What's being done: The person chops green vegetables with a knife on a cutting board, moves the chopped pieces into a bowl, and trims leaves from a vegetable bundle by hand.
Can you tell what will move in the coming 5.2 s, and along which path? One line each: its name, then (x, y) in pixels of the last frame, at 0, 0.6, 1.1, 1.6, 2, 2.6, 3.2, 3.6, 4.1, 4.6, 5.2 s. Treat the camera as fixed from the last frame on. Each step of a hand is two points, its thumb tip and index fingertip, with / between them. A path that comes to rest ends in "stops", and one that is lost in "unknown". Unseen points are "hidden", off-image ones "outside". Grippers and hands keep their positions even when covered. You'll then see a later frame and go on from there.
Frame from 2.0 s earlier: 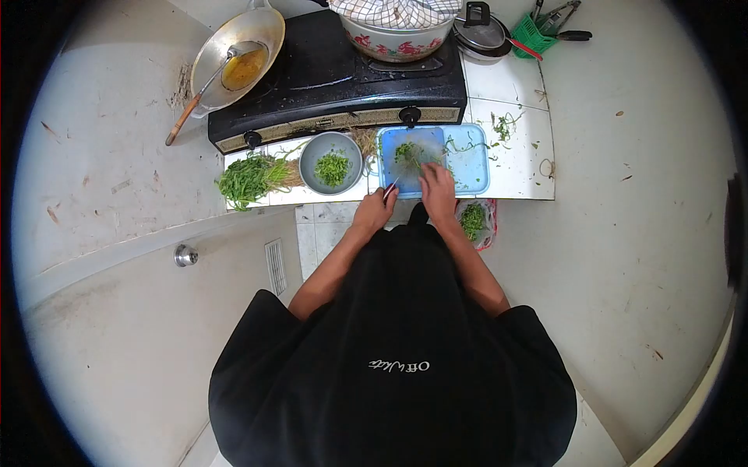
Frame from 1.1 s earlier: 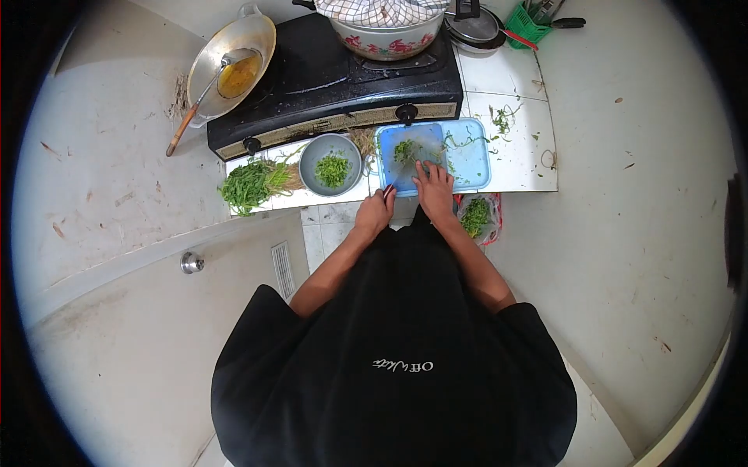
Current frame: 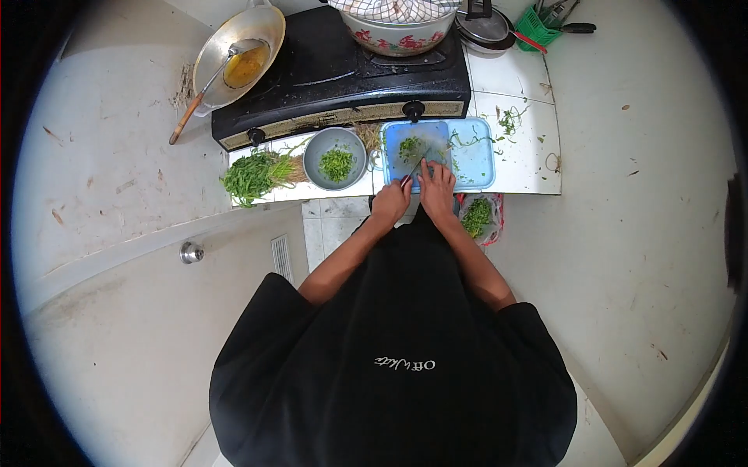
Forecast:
right hand: (421, 178)/(425, 161) (423, 180)/(425, 163) (431, 177)/(427, 163) (433, 168)/(430, 150) (431, 165)/(434, 147) (432, 174)/(437, 159) (431, 176)/(435, 159) (432, 176)/(437, 160) (436, 174)/(438, 156) stops

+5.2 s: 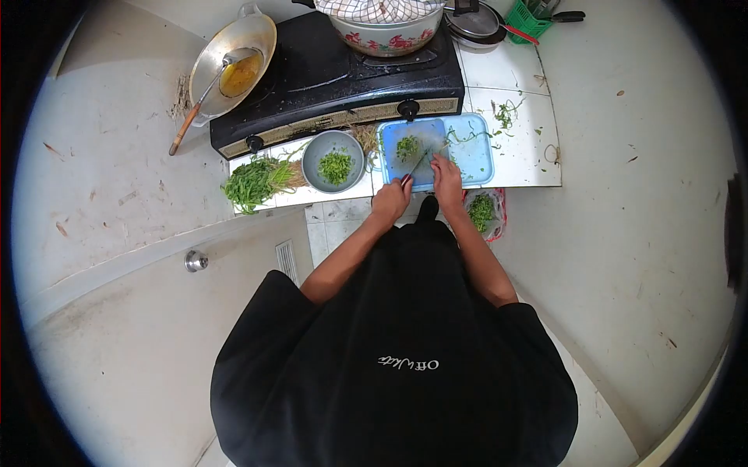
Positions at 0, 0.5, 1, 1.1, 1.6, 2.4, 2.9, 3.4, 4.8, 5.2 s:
kitchen knife with red handle: (413, 170) (411, 164) (415, 176) (419, 170) (410, 180) (421, 176) (390, 171) (396, 165) (386, 172) (388, 175)
small pile of chopped greens: (408, 147) (408, 147) (408, 147) (408, 147) (408, 147) (408, 147) (408, 147) (413, 151) (413, 152) (425, 146)
left hand: (410, 182)/(396, 190) (410, 173)/(397, 180) (411, 190)/(397, 197) (414, 183)/(401, 190) (408, 191)/(395, 197) (417, 188)/(402, 194) (392, 183)/(381, 191) (395, 178)/(384, 184) (384, 187)/(377, 195) (387, 190)/(380, 198)
right hand: (435, 166)/(436, 156) (437, 167)/(436, 158) (433, 165)/(434, 156) (433, 166)/(435, 156) (444, 169)/(445, 158) (438, 173)/(441, 164) (425, 164)/(424, 157) (422, 143)/(425, 128) (402, 164)/(407, 145) (417, 167)/(401, 151)

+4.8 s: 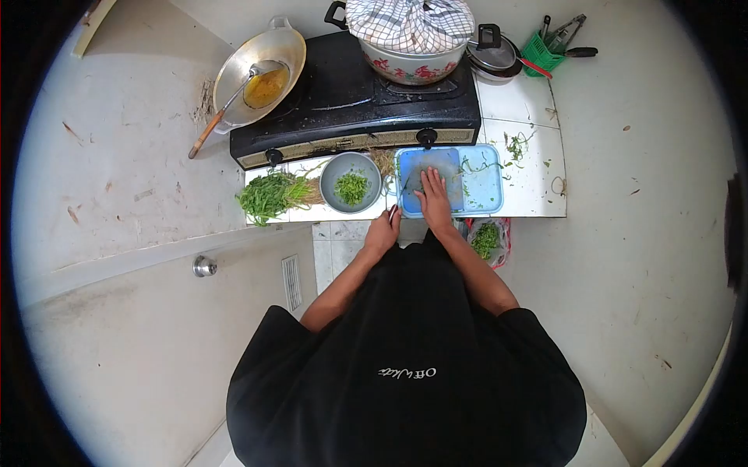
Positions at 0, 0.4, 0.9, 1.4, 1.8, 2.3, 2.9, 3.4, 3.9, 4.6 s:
kitchen knife with red handle: (401, 196) (402, 199) (405, 201) (402, 204) (407, 204) (412, 205) (405, 197) (407, 197) (407, 199) (407, 178)
small pile of chopped greens: (428, 179) (439, 173) (453, 167) (348, 183) hidden hidden hidden hidden hidden hidden
left hand: (398, 212)/(390, 218) (401, 214)/(393, 221) (405, 213)/(395, 222) (400, 220)/(394, 218) (396, 216)/(390, 218) (409, 221)/(404, 226) (405, 211)/(397, 221) (407, 210)/(398, 220) (409, 206)/(398, 211) (403, 207)/(397, 201)
right hand: (417, 190)/(423, 171) (431, 194)/(417, 177) (453, 164)/(450, 156) (345, 184)/(339, 173) (365, 183)/(356, 173) (440, 192)/(440, 186) (426, 188)/(429, 178) (437, 196)/(432, 192) (407, 168)/(402, 161) (314, 181)/(308, 169)

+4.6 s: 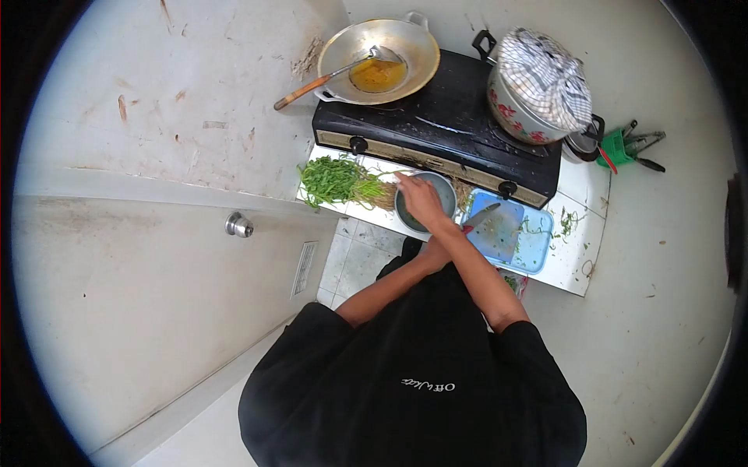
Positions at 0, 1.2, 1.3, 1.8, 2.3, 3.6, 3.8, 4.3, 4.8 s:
kitchen knife with red handle: (478, 218) (475, 217) (476, 217) (478, 216) (482, 214) (498, 219) (500, 220) (499, 222) (479, 236)
bundle of leafy greens with roots: (344, 183) (330, 176) (324, 172) (308, 156) (318, 133) (633, 215) (611, 231) (575, 230) (574, 233)
left hand: (466, 243)/(461, 235) (464, 231)/(466, 233) (465, 240)/(468, 232) (469, 250)/(471, 229) (471, 246)/(471, 230) (484, 236)/(479, 228) (485, 237)/(481, 229) (484, 239)/(482, 229) (476, 249)/(472, 239)
right hand: (401, 189)/(398, 175) (349, 194)/(350, 171) (347, 191)/(346, 168) (338, 183)/(338, 158) (344, 173)/(345, 149) (602, 242)/(611, 231) (595, 250)/(599, 245) (563, 252)/(577, 250) (482, 195)/(488, 184)

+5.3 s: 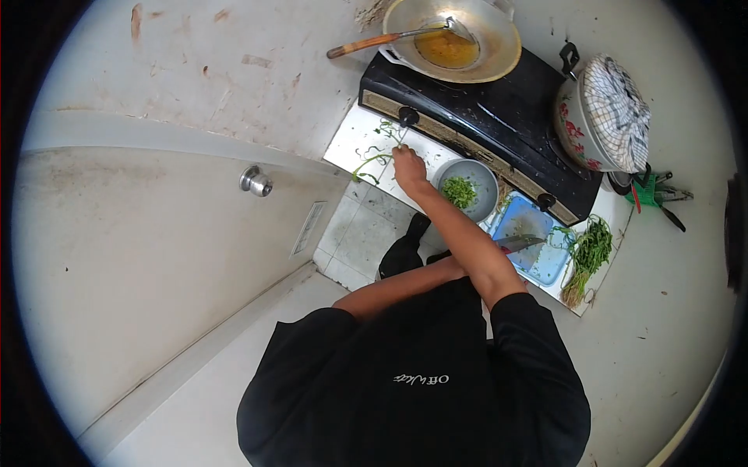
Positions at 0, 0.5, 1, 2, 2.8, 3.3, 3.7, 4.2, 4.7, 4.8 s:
kitchen knife with red handle: (514, 244) (508, 249) (508, 244) (509, 235) (500, 227) (497, 219) (498, 226) (496, 231) (502, 242) (502, 242)
single long green stem: (369, 162) (373, 157) (500, 140) (538, 227) (536, 227) (534, 225) (518, 220) stops
left hand: (487, 265)/(494, 250) (490, 273)/(500, 255) (496, 262)/(497, 252) (503, 248)/(492, 245) (499, 248)/(488, 243) (494, 234)/(483, 231) (494, 241)/(483, 239) (490, 245)/(479, 242) (494, 251)/(481, 246) (494, 251)/(480, 247)
right hand: (396, 162)/(396, 155) (389, 159)/(387, 154) (516, 178)/(508, 164) (525, 221)/(524, 224) (522, 221)/(522, 224) (516, 224)/(520, 221) (511, 246)/(511, 235) (513, 235)/(521, 231) (526, 253)/(525, 233) (525, 254)/(524, 233)

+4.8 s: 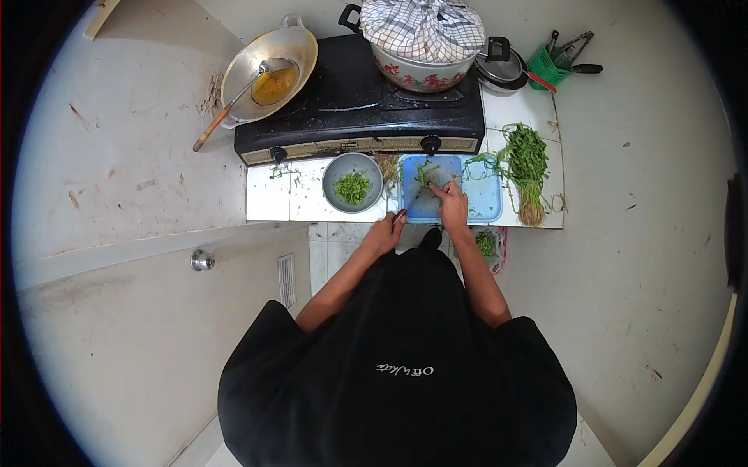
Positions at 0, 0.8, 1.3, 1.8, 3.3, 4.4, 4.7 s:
single long green stem: (424, 179) (425, 177) (425, 180) (427, 179) (428, 178) (444, 175) (443, 184)
right hand: (446, 204)/(432, 185) (434, 193)/(432, 184) (441, 197)/(433, 185) (441, 193)/(442, 189) (442, 192)/(444, 188) (447, 187)/(451, 172) (444, 195)/(447, 185)

